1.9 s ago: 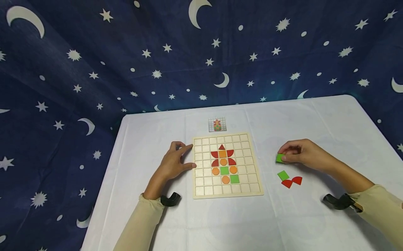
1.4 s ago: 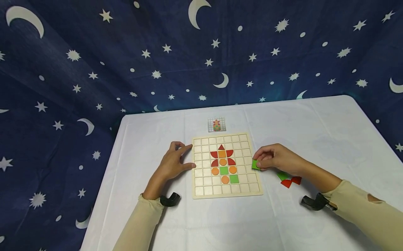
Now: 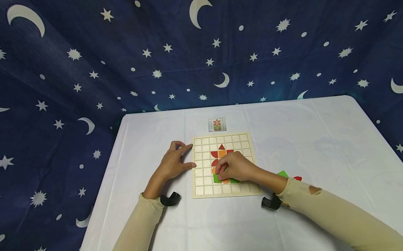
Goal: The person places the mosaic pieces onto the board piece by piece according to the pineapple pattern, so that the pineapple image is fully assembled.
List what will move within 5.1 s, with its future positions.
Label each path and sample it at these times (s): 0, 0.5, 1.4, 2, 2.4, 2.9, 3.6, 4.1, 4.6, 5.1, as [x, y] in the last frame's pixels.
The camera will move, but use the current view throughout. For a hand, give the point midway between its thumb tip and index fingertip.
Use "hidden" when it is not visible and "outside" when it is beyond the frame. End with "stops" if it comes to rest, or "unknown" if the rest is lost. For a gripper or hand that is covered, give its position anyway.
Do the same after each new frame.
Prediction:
green square tile: [283, 174] [283, 174] [283, 174] [283, 174] [283, 174] [282, 175] [284, 176] [270, 170] [242, 175] [228, 183]
right hand: [219, 179] [218, 181] [222, 180] [248, 168] [275, 172] [284, 176] [285, 178] [271, 171] [244, 175] [231, 183]

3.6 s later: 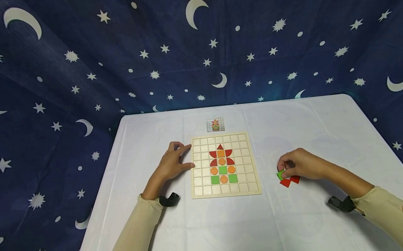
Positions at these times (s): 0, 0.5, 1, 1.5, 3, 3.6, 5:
green square tile: [281, 175] [268, 169] [240, 174] [226, 183] [225, 188] stops
red quarter-circle tile: [285, 183] [285, 183] [285, 183] [285, 183] [285, 183] [285, 183] [271, 166]
right hand: [284, 177] [269, 171] [243, 174] [229, 182] [234, 186] [272, 178] [271, 168]

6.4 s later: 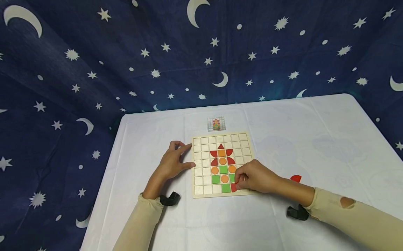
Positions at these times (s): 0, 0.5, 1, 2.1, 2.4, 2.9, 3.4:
red quarter-circle tile: [296, 178] [296, 178] hidden [287, 165] [272, 160] [232, 170] [218, 186]
right hand: [239, 190] [240, 190] [263, 182] [287, 170] [270, 166] [232, 173] [220, 186]

